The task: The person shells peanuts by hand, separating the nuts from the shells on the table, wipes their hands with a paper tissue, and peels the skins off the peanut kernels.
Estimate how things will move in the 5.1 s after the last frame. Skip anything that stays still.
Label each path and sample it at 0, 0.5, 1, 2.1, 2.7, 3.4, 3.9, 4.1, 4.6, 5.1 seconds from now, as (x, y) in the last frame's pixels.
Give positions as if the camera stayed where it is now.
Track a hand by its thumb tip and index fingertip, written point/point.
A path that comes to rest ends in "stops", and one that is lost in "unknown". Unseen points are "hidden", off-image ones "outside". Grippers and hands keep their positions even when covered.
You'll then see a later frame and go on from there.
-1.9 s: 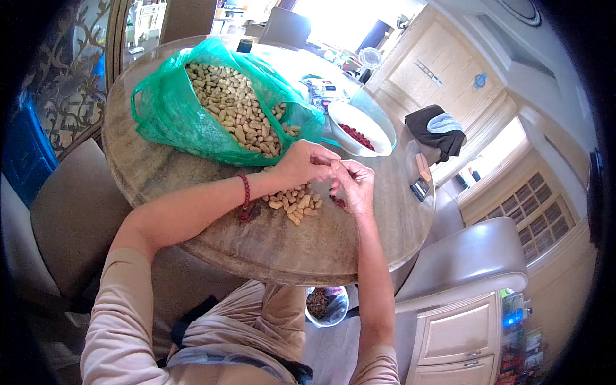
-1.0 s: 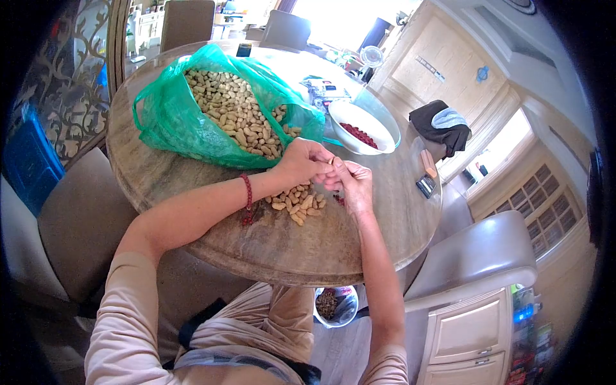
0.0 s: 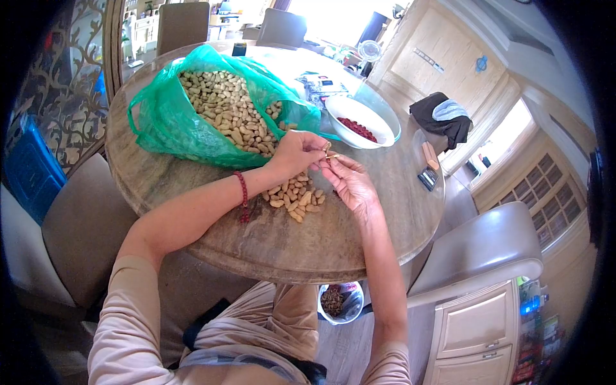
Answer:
peanut in shell: (329, 154) (332, 151) (352, 170) hidden hidden hidden hidden hidden hidden hidden
peanut in shell: hidden hidden hidden (317, 183) (335, 165) (336, 163) (334, 164) (336, 162) stops
left hand: (325, 153)/(326, 146) (326, 154)/(327, 147) (327, 167)/(326, 161) (316, 181)/(322, 184) (336, 174)/(342, 162) (335, 158)/(335, 154) (335, 154)/(336, 156) (336, 154)/(337, 154) (336, 164)/(344, 149) (335, 167)/(344, 156)
right hand: (335, 157)/(327, 154) (338, 155)/(333, 154) (356, 165)/(358, 165) (355, 195)/(358, 191) (349, 169)/(348, 164) (338, 167)/(344, 163) (333, 164)/(342, 165) (335, 163)/(342, 164) (339, 156)/(338, 155) (340, 159)/(343, 171)

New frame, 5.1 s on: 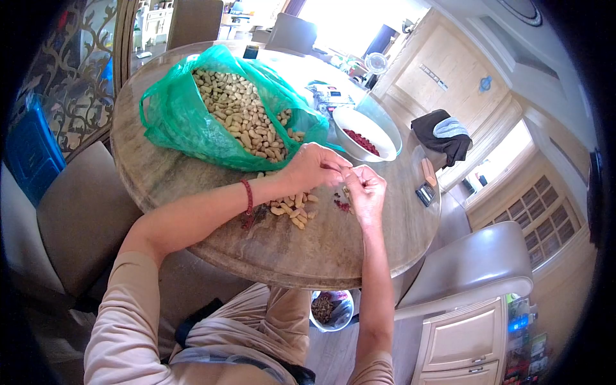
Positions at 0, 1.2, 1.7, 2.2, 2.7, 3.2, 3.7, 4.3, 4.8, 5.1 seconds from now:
peanut in shell: (346, 170) (330, 172) hidden hidden hidden hidden hidden hidden hidden hidden
peanut in shell: hidden hidden hidden (344, 169) (344, 169) (344, 172) (341, 167) (344, 167) (346, 190) hidden
left hand: (341, 178)/(349, 168) (327, 177)/(333, 170) (315, 195)/(315, 190) (342, 175)/(343, 174) (338, 176)/(345, 166) (339, 183)/(346, 172) (340, 173)/(341, 168) (341, 166)/(344, 158) (322, 163)/(322, 156) (311, 184)/(310, 179)
right hand: (345, 171)/(347, 182) (333, 176)/(331, 177) (349, 193)/(352, 192) (352, 171)/(351, 172) (344, 170)/(344, 166) (345, 173)/(347, 180) (346, 167)/(342, 174) (353, 163)/(344, 164) (351, 180)/(352, 181) (347, 193)/(351, 193)

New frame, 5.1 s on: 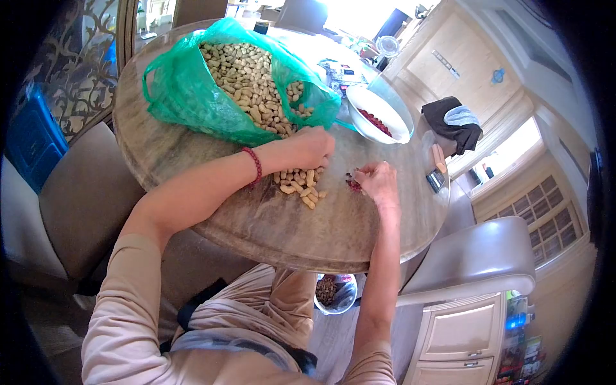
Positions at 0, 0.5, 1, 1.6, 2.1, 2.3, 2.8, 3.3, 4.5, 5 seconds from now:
peanut in shell: hidden (329, 154) (360, 144) (361, 148) (359, 151) (360, 149) (359, 146) (359, 176) hidden hidden
left hand: (322, 162)/(322, 157) (332, 157)/(331, 156) (358, 147)/(358, 153) (357, 150)/(357, 148) (357, 160)/(361, 152) (357, 155)/(359, 149) (354, 147)/(359, 142) (325, 150)/(326, 145) (354, 143)/(360, 141) (357, 146)/(368, 146)
right hand: (360, 173)/(363, 173) (356, 162)/(357, 159) (361, 151)/(362, 142) (361, 150)/(362, 145) (359, 150)/(360, 159) (361, 147)/(357, 153) (364, 146)/(358, 148) (366, 167)/(368, 169) (358, 151)/(359, 143) (363, 152)/(360, 148)

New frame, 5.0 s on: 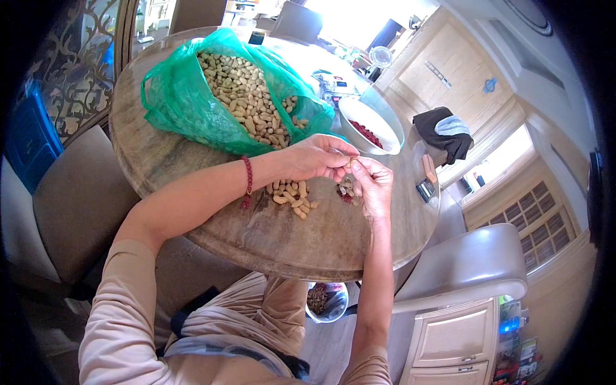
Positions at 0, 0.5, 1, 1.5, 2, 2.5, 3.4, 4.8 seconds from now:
peanut in shell: hidden hidden hidden hidden (314, 205) (314, 205) (313, 204) (344, 164)
left hand: (349, 158)/(358, 158) (348, 173)/(357, 166) (345, 164)/(349, 159) (345, 160)/(352, 154) (343, 164)/(351, 156) (334, 161)/(338, 155) (333, 145)/(337, 143) (342, 170)/(352, 162)
right hand: (353, 164)/(351, 159) (354, 168)/(353, 172) (352, 159)/(346, 164) (357, 158)/(350, 159) (358, 164)/(354, 165) (359, 185)/(360, 183) (321, 209)/(321, 201) (350, 164)/(351, 169)

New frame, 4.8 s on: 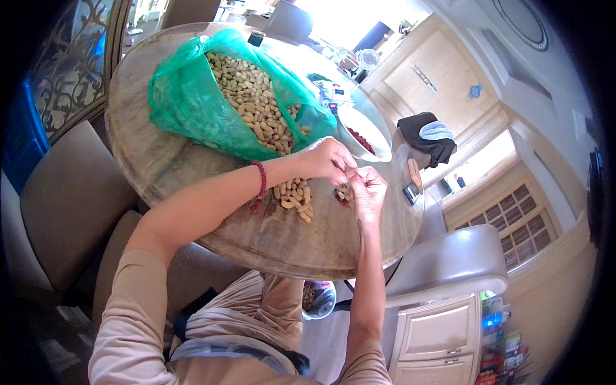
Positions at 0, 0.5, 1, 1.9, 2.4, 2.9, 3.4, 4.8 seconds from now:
peanut in shell: (347, 172) (351, 171) (348, 171) (348, 187) (349, 178) (349, 169) (351, 169) hidden
left hand: (346, 179)/(355, 171) (347, 174)/(351, 170) (347, 174)/(347, 168) (348, 185)/(355, 182) (346, 180)/(350, 174) (347, 170)/(348, 167) (346, 171)/(348, 167) (336, 166)/(339, 157)
right hand: (352, 172)/(352, 177) (356, 171)/(347, 174) (355, 169)/(346, 180) (346, 177)/(344, 176) (349, 174)/(343, 175) (353, 175)/(344, 170) (351, 174)/(344, 169) (393, 141)/(385, 143)

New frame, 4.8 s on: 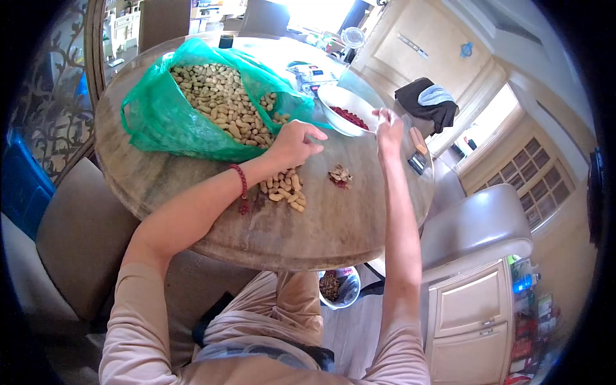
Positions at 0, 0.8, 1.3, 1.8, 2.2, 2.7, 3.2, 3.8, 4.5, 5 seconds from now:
peanut in shell: hidden hidden hidden hidden (305, 169) (329, 150) (335, 158) (334, 158) (338, 150) (341, 153)
handful of red peanut kernels: hidden (326, 160) (325, 168) (325, 176) (338, 170) (350, 165) (352, 165) (350, 168) (349, 164) hidden
left hand: (321, 148)/(323, 138) (309, 131)/(312, 124) (316, 137)/(321, 130) (311, 143)/(319, 138) (303, 170)/(312, 165) (325, 157)/(331, 150) (330, 167)/(341, 154) (331, 167)/(342, 154) (336, 154)/(340, 146) (337, 155)/(339, 151)
right hand: (381, 110)/(373, 114) (317, 161)/(311, 157) (294, 206)/(291, 184) (309, 182)/(305, 169) (323, 169)/(322, 164) (331, 157)/(332, 153) (335, 158)/(337, 160) (337, 157)/(340, 160) (329, 157)/(339, 137) (327, 161)/(337, 142)

